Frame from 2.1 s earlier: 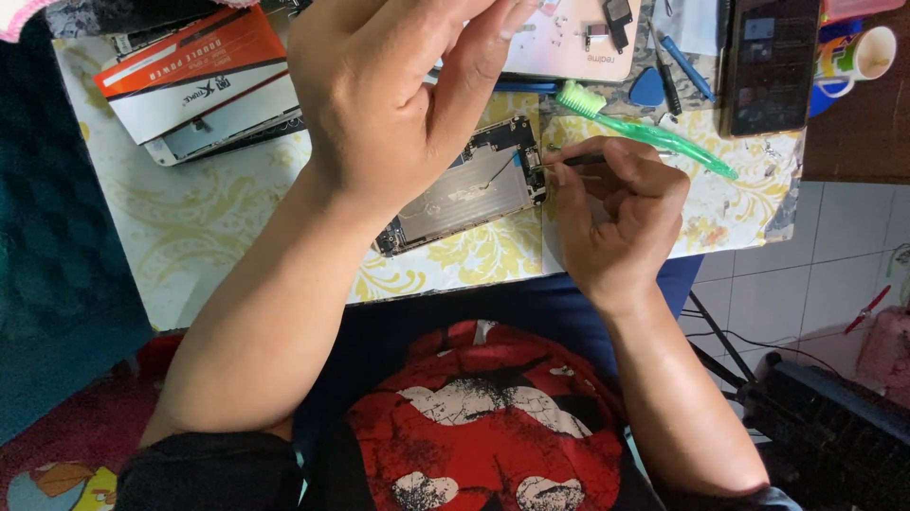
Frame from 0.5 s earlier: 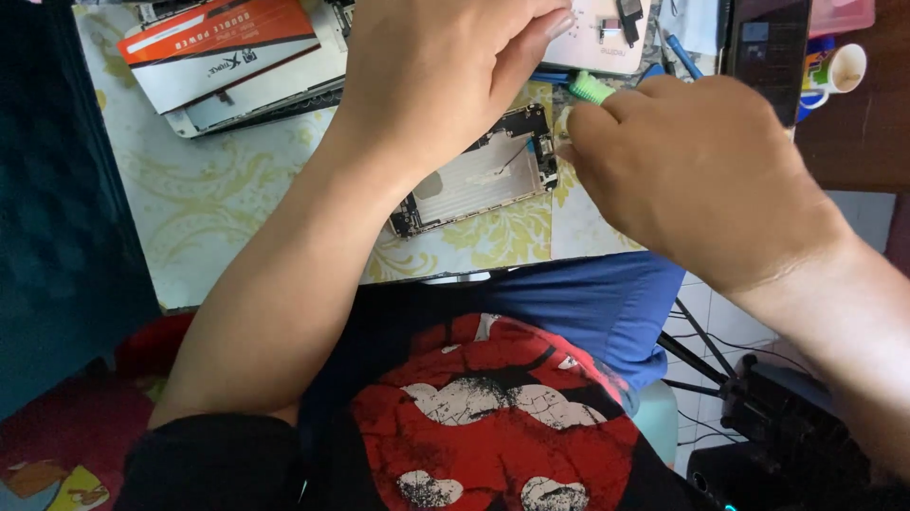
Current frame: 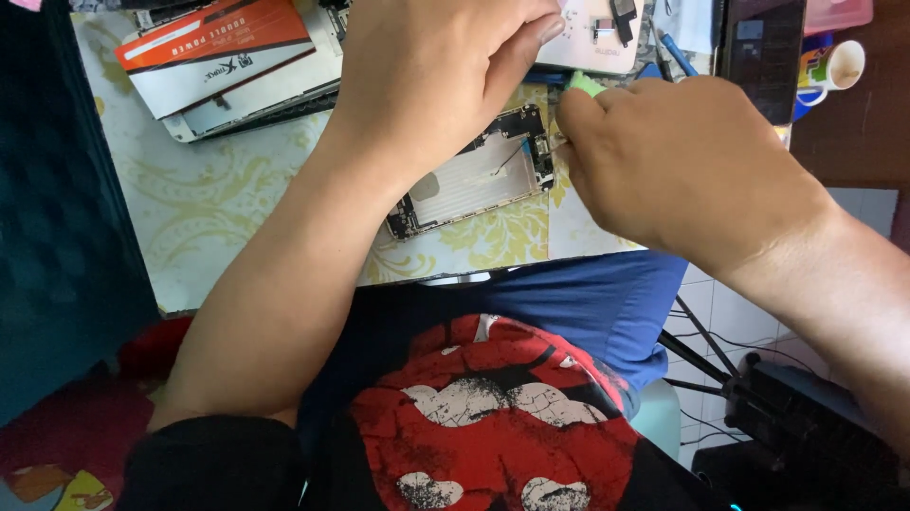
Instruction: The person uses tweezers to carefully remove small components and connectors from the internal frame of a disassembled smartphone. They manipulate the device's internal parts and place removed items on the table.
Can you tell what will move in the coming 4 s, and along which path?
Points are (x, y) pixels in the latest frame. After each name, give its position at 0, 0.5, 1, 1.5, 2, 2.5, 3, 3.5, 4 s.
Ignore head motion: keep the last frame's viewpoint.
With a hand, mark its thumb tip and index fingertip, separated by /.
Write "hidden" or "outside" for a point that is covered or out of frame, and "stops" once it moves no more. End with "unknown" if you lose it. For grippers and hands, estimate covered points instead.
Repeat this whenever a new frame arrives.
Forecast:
opened smartphone chassis: (469, 173) (469, 173) (466, 170) (464, 167) (477, 161) (465, 222) (495, 289) (440, 280) (437, 298)
thin black precision screwdriver: (560, 142) hidden hidden hidden (617, 145) (645, 172) (664, 275) (580, 342) (535, 376)
right hand: (576, 138)/(605, 140) (567, 144)/(599, 153) (588, 152)/(576, 135) (576, 139)/(600, 145) (601, 165)/(599, 160) (623, 171)/(635, 165) (687, 295)/(678, 257) (591, 373)/(594, 331) (557, 409)/(589, 407)

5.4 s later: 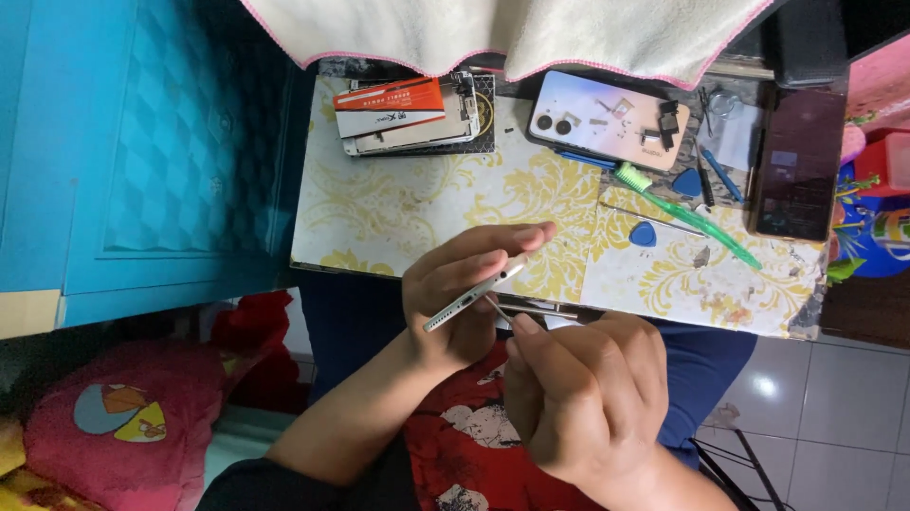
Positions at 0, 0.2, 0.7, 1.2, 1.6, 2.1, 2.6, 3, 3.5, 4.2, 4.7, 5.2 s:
opened smartphone chassis: (476, 294) (484, 292) (492, 235) (491, 224) (483, 227) (483, 232) (514, 282) (510, 282) (517, 290) (528, 274) (535, 274) (525, 266)
thin black precision screwdriver: (509, 318) (526, 334) (537, 258) (531, 238) (529, 240) (557, 261) (631, 319) (631, 324) (639, 353) (630, 323) (629, 312) (626, 307)
left hand: (486, 297)/(500, 266) (492, 298)/(511, 267) (507, 234)/(522, 212) (507, 226)/(521, 198) (508, 228)/(518, 199) (505, 229)/(511, 206) (526, 259)/(512, 225) (540, 282)/(521, 256) (545, 289)/(523, 267) (539, 268)/(536, 230) (546, 268)/(562, 231) (539, 229)/(545, 193)
right hand: (525, 343)/(529, 336) (528, 354)/(555, 361) (548, 286)/(552, 267) (542, 269)/(547, 261) (543, 272)/(541, 256) (551, 259)/(564, 261) (549, 313)/(611, 333) (553, 311)/(610, 335) (564, 318)/(619, 356) (558, 303)/(610, 335) (553, 301)/(604, 325) (543, 300)/(602, 321)

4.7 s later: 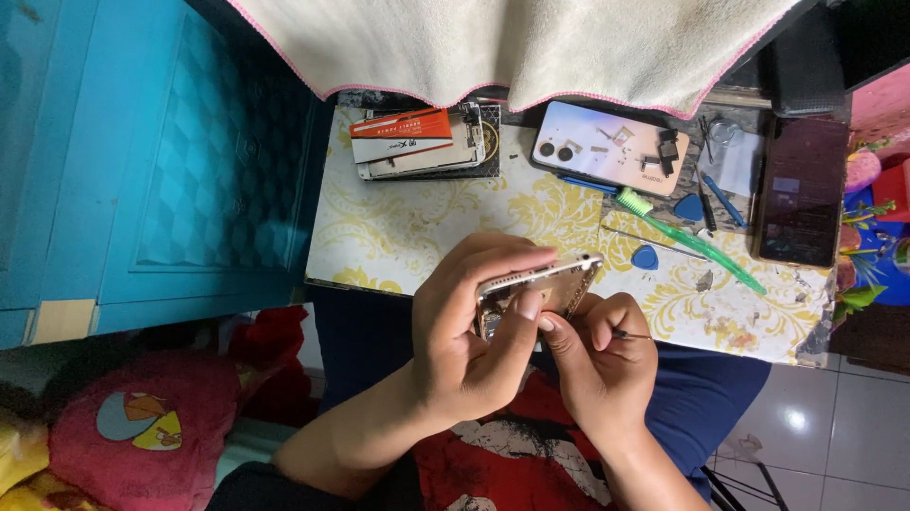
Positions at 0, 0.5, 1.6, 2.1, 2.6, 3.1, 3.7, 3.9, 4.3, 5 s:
opened smartphone chassis: (535, 295) (527, 287) (512, 247) (518, 235) stops
thin black precision screwdriver: (623, 335) (621, 330) (690, 277) (702, 289) stops
left hand: (531, 291)/(546, 256) (528, 253)/(536, 219) (588, 274)/(605, 204) (598, 260)/(599, 205) (620, 172)/(631, 139) (626, 173)/(632, 150) (626, 167)/(633, 145) (623, 157)/(628, 149) (615, 152)/(624, 151) (621, 146)/(618, 151)
right hand: (549, 322)/(599, 347) (540, 321)/(597, 343) (684, 266)/(693, 262) (685, 260)/(695, 259) (684, 271)/(719, 261) (678, 273)/(707, 270) (679, 275)/(716, 272) stops

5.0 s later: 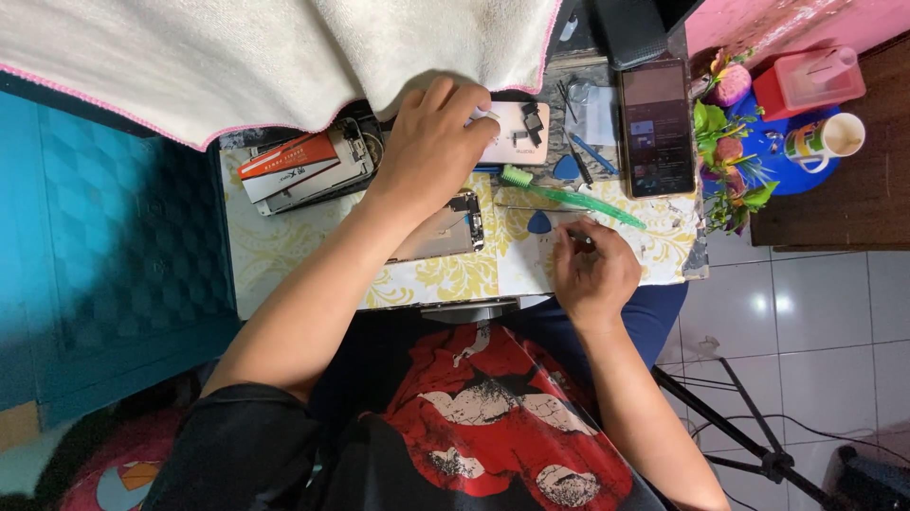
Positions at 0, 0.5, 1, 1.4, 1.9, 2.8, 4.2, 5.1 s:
thin black precision screwdriver: (583, 243) (584, 242) (586, 216) (509, 235) (503, 249) (486, 250) (495, 238) (511, 227)
left hand: (481, 131)/(479, 137) (472, 122)/(477, 129) (464, 166)/(475, 171) (448, 242)/(474, 244) (434, 257)/(455, 258) (434, 250)/(451, 250) (451, 235)/(466, 230) (455, 248)/(451, 209)
right hand: (562, 233)/(586, 224) (563, 233)/(586, 225) (567, 218)/(603, 200) (489, 245)/(547, 213) (492, 255)/(541, 235) (472, 257)/(517, 241) (479, 243)/(520, 232) (494, 231)/(539, 216)

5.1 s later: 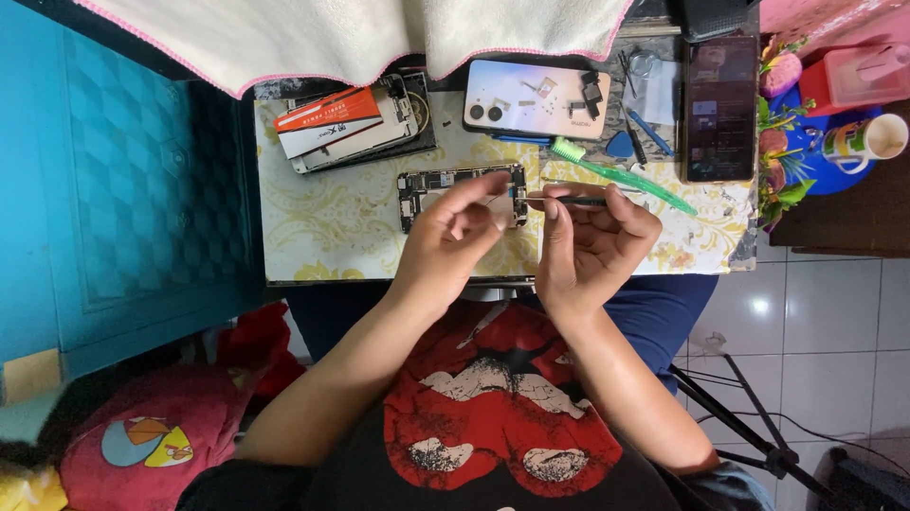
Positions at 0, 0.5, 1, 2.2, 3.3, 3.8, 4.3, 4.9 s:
opened smartphone chassis: (461, 197) (469, 197) (492, 237) (499, 272) (494, 265) (488, 253) (477, 212) (451, 200)
thin black precision screwdriver: (576, 200) (590, 195) (598, 190) (566, 193) (549, 205) (544, 206) (527, 199) (489, 196)
left hand: (509, 220)/(506, 179) (488, 234)/(488, 163) (513, 222)/(494, 170) (516, 237)/(518, 176) (501, 237)/(504, 169) (488, 232)/(487, 168) (470, 217)/(471, 164) (447, 208)/(443, 153)
right hand: (555, 204)/(610, 190) (572, 197)/(621, 186) (577, 192)/(635, 180) (551, 200)/(601, 184) (548, 213)/(569, 206) (540, 205)/(561, 205) (527, 198)/(522, 190) (492, 200)/(496, 194)

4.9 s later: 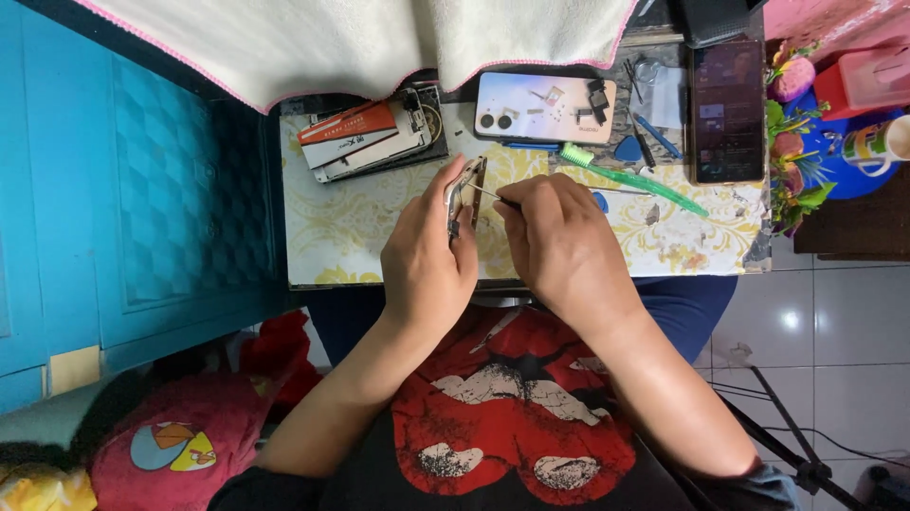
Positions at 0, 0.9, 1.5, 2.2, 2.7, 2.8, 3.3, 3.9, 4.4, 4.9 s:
opened smartphone chassis: (465, 203) (455, 205) (458, 207) (448, 207) (447, 214) (446, 215) (449, 222) (448, 222) (442, 225) (447, 220)
thin black precision screwdriver: (502, 199) (478, 199) (480, 201) (488, 207) (477, 211) (477, 214) (478, 216) (456, 212) (457, 214) (476, 218)
left hand: (462, 211)/(458, 158) (450, 215)/(453, 168) (455, 219)/(456, 173) (444, 216)/(442, 166) (445, 222)/(444, 176) (443, 225)/(443, 179) (445, 235)/(442, 187) (448, 232)/(445, 185) (443, 234)/(436, 186) (446, 236)/(444, 189)
right hand: (505, 202)/(508, 197) (487, 199)/(491, 196) (492, 200)/(489, 199) (501, 212)/(496, 202) (504, 217)/(499, 216) (487, 217)/(496, 216) (486, 208)/(497, 215) (467, 216)/(471, 211) stops

